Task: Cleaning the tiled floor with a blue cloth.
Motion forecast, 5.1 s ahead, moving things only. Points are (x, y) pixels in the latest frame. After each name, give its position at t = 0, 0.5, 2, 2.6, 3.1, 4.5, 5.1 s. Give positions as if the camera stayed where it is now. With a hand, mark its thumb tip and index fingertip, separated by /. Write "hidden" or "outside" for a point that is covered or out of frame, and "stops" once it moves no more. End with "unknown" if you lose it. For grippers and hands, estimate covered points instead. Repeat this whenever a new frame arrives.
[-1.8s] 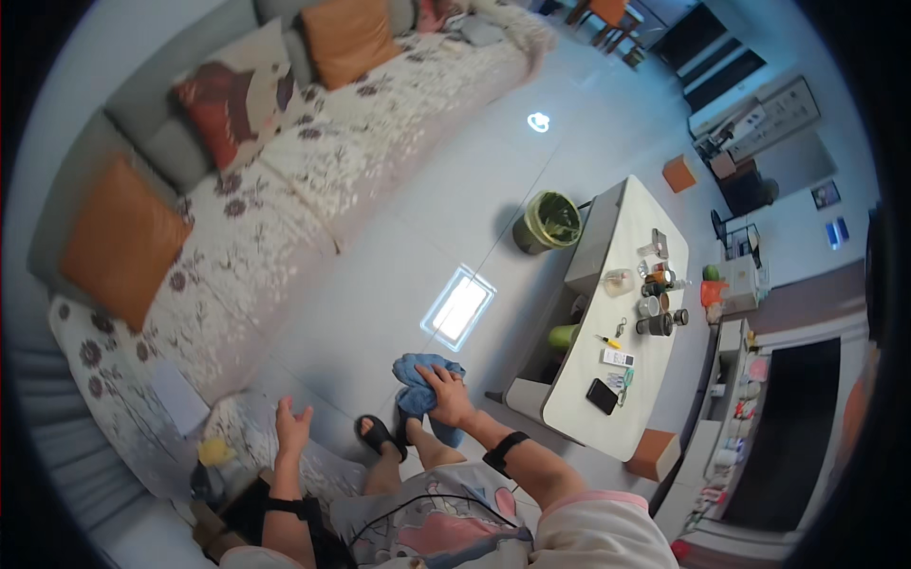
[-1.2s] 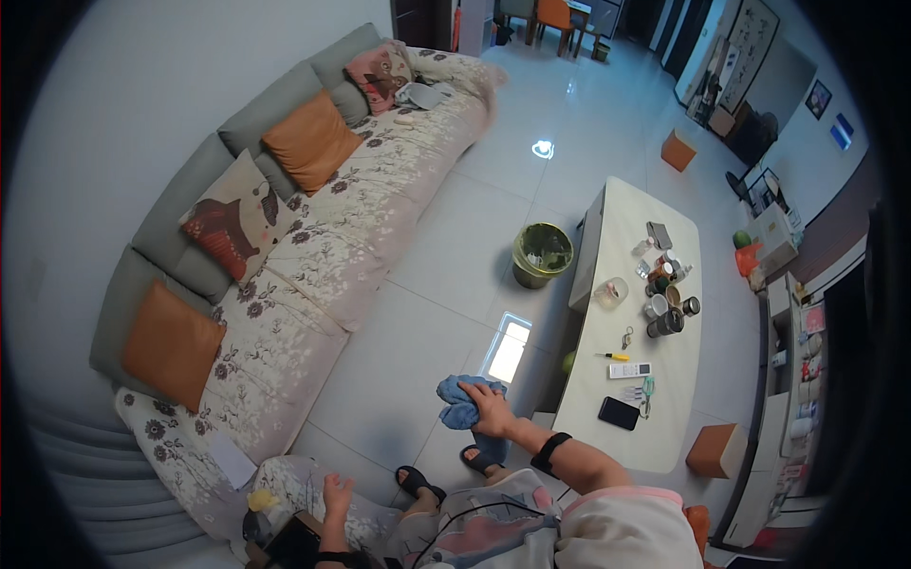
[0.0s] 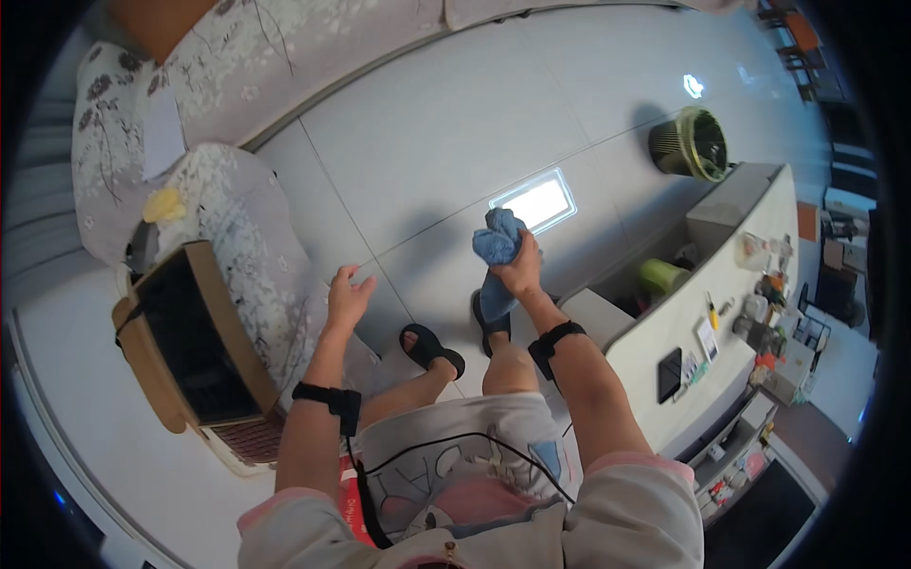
blue cloth: (498, 252) (502, 206) (321, 204) (375, 167) (382, 303) (545, 168) (393, 102)
left hand: (371, 275)/(353, 265) (377, 249)/(341, 226) (359, 246)/(309, 227) (363, 236)/(350, 234) (333, 174)/(317, 175) (394, 245)/(352, 219) (403, 247)/(351, 224)
right hand: (494, 264)/(517, 228) (498, 235)/(510, 201) (347, 215)/(326, 210) (387, 181)/(372, 160) (412, 309)/(393, 312) (533, 168)/(553, 156) (388, 117)/(384, 94)

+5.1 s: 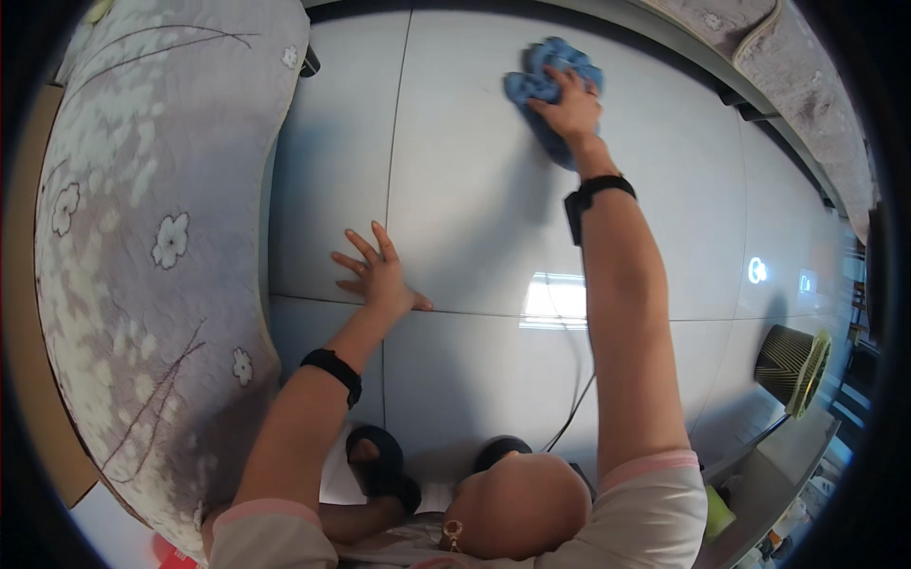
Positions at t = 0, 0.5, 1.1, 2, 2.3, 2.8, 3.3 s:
blue cloth: (552, 88) (453, 260) (647, 320) (557, 315) (680, 378) (571, 330) (626, 295)
left hand: (429, 306)/(373, 221) (390, 305)/(357, 215) (378, 321)/(367, 229) (365, 309)/(354, 225) (373, 318)/(363, 230) (386, 319)/(374, 234) (319, 129)/(288, 17)
right hand: (532, 102)/(547, 68) (464, 314)/(443, 289) (629, 334)/(653, 317) (537, 351)/(564, 320) (677, 374)/(688, 382) (536, 359)/(568, 333) (609, 311)/(643, 295)

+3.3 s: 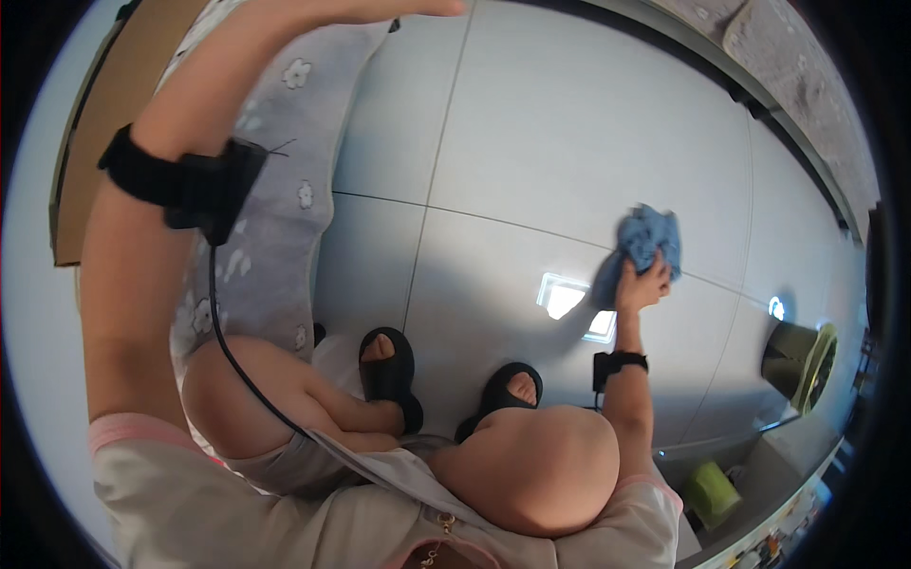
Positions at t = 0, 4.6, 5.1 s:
blue cloth: (643, 248) (690, 279) (614, 326)
right hand: (628, 261)/(658, 250) (684, 278)/(707, 285) (590, 314)/(631, 340)

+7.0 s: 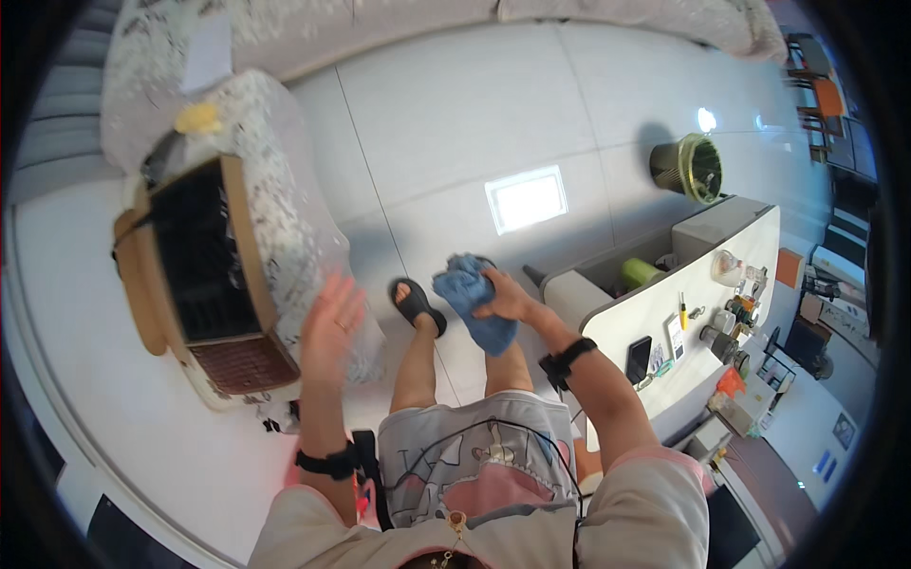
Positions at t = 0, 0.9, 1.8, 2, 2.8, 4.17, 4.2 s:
blue cloth: (474, 300) (484, 470) (401, 547) (387, 548) outside outside outside
left hand: (322, 293)/(337, 277) (489, 491)/(469, 432) (390, 559)/(369, 534) (377, 559)/(359, 534) outside outside outside
right hand: (474, 316)/(480, 269) (486, 488)/(485, 414) (512, 539)/(512, 500) (526, 524)/(535, 493) outside/(545, 544) outside/(558, 536) outside/(557, 539)

